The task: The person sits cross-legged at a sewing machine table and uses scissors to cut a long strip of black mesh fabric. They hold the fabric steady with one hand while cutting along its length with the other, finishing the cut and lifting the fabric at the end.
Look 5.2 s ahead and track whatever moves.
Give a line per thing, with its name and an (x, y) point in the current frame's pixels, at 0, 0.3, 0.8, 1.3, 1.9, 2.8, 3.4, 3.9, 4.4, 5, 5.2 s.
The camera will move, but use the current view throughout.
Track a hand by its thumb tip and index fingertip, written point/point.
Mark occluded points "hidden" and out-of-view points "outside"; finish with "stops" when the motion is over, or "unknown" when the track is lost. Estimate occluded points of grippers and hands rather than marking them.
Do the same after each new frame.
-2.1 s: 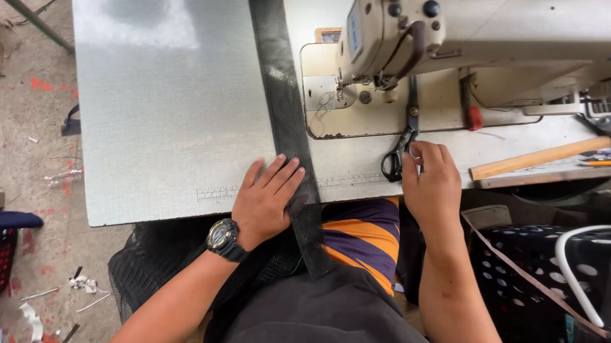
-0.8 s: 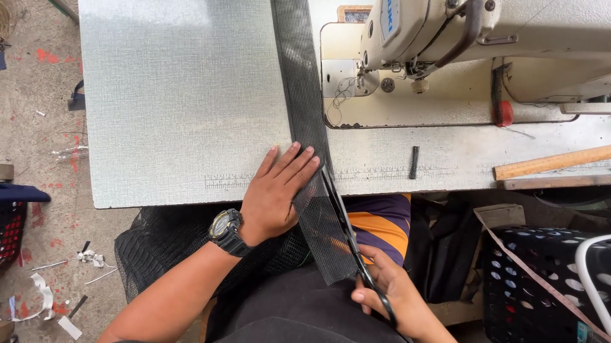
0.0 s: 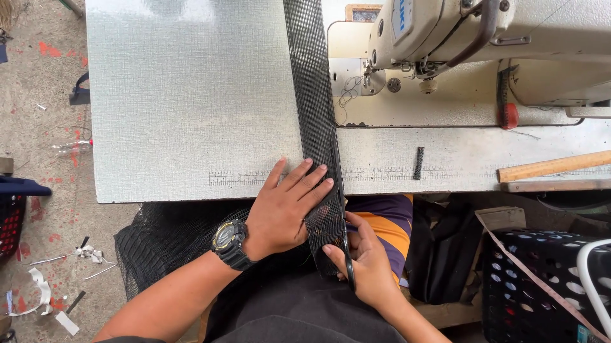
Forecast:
long black mesh strip: (319, 148) (318, 148) (318, 153) (319, 159) (319, 156) (321, 172) (321, 176) stops
left hand: (320, 212)/(332, 181) (323, 213)/(332, 182) (317, 214)/(333, 192) (327, 226)/(334, 204) (316, 210)/(330, 186) (322, 251)/(335, 229) (322, 223)/(329, 202) (318, 235)/(329, 212) (322, 259)/(331, 235) (313, 227)/(326, 208) (310, 238)/(327, 217)

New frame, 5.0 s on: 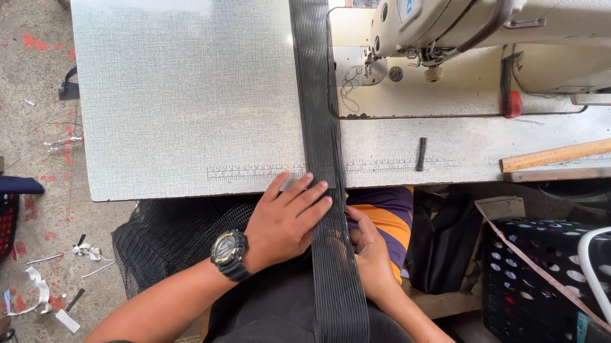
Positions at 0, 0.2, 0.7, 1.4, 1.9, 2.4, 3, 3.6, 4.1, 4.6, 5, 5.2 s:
long black mesh strip: (324, 171) (324, 173) (324, 171) (322, 174) (320, 175) (324, 173) (324, 174) (325, 179) (321, 148) (317, 140) (315, 138) (316, 134)
left hand: (315, 221)/(328, 202) (312, 233)/(330, 211) (320, 197)/(331, 175) (315, 228)/(333, 203) (310, 240)/(331, 210) (308, 235)/(336, 211) (312, 255)/(339, 234) (318, 208)/(330, 171) (322, 206)/(328, 167) (316, 173)/(324, 160) stops

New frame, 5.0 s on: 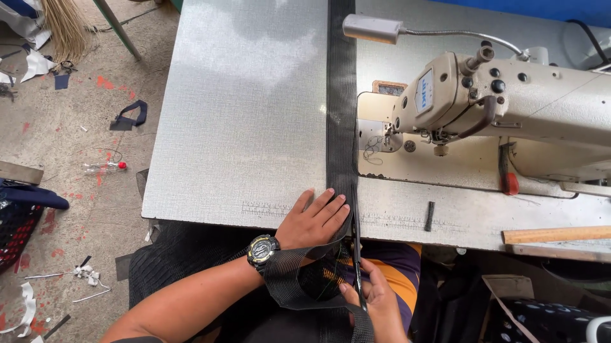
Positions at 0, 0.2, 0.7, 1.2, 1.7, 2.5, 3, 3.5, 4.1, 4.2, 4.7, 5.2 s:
long black mesh strip: (342, 188) (343, 185) (343, 187) (342, 218) stops
left hand: (339, 216)/(346, 208) (339, 217)/(346, 210) (339, 218)/(347, 210) (338, 227)/(348, 216) (340, 234)/(350, 225) (341, 256)/(351, 235) (342, 234)/(348, 209) (333, 244)/(347, 235) (330, 216)/(350, 197) (331, 217)/(349, 202) (332, 234)/(349, 221) (334, 259)/(349, 243)

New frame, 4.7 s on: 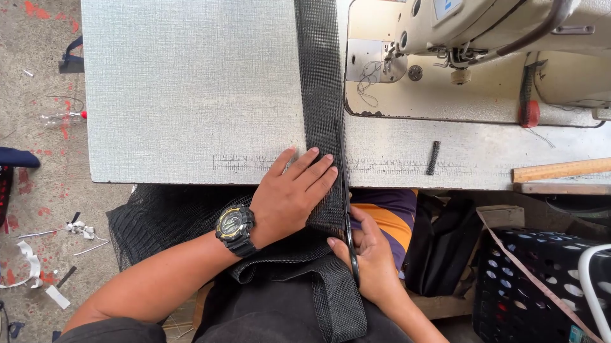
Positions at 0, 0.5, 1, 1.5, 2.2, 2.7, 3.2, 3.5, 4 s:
left hand: (316, 188)/(335, 171) (319, 215)/(335, 195) (313, 184)/(335, 155) (328, 207)/(338, 183) (326, 228)/(339, 208) (305, 186)/(333, 155) (332, 214)/(337, 188) (332, 217)/(337, 191) (333, 238)/(341, 213)
right hand: (331, 241)/(341, 208) (331, 247)/(345, 209) (331, 245)/(340, 213) (330, 253)/(343, 207) (333, 246)/(344, 206) (335, 245)/(340, 213) (329, 246)/(342, 207) (330, 254)/(341, 213) (330, 252)/(342, 210)

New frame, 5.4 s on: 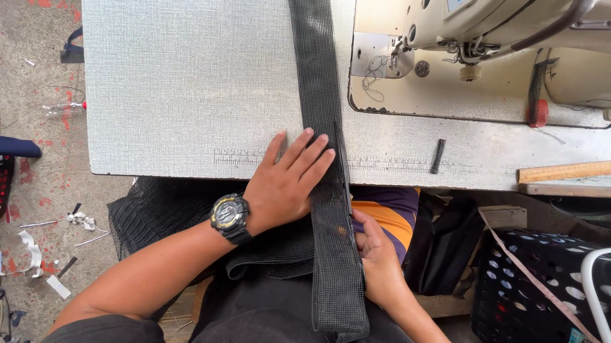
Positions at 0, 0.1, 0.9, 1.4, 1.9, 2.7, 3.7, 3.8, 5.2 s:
long black mesh strip: (329, 176) (330, 175) (324, 171) (324, 171) (324, 170) (325, 171) (322, 172) (322, 171) (325, 161)
left hand: (316, 183)/(331, 152) (326, 182)/(336, 162) (336, 227)/(341, 202) (324, 211)/(338, 182) (324, 211)/(336, 186) (325, 236)/(340, 210) (319, 193)/(331, 169) (320, 190)/(331, 168) (324, 205)/(337, 183)

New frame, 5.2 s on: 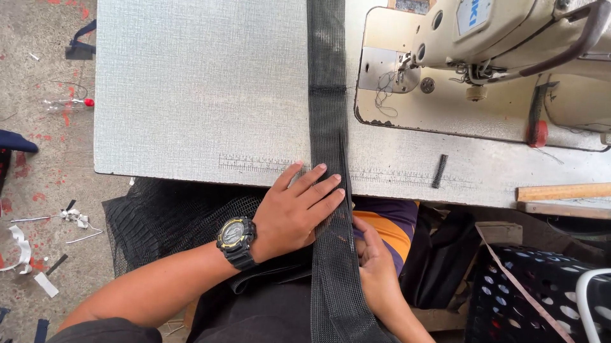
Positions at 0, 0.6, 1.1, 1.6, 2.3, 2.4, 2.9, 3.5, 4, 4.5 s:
long black mesh strip: (330, 171) (334, 173) (338, 177) (339, 172) (337, 174) (337, 173) (337, 175) (339, 178) (340, 179) (340, 185)
left hand: (327, 215)/(341, 194) (330, 211)/(344, 188) (310, 177)/(342, 146) (325, 193)/(346, 163) (328, 205)/(346, 176) (328, 219)/(347, 186) (329, 216)/(347, 194) (339, 216)/(349, 195) (343, 237)/(350, 217) (319, 195)/(341, 166)
right hand: (331, 257)/(346, 217) (334, 255)/(346, 217) (334, 258)/(347, 219) (334, 263)/(353, 220) (331, 260)/(347, 222) (331, 253)/(345, 219) (326, 263)/(344, 222) (334, 257)/(350, 217) (341, 249)/(353, 217) (342, 253)/(351, 223)

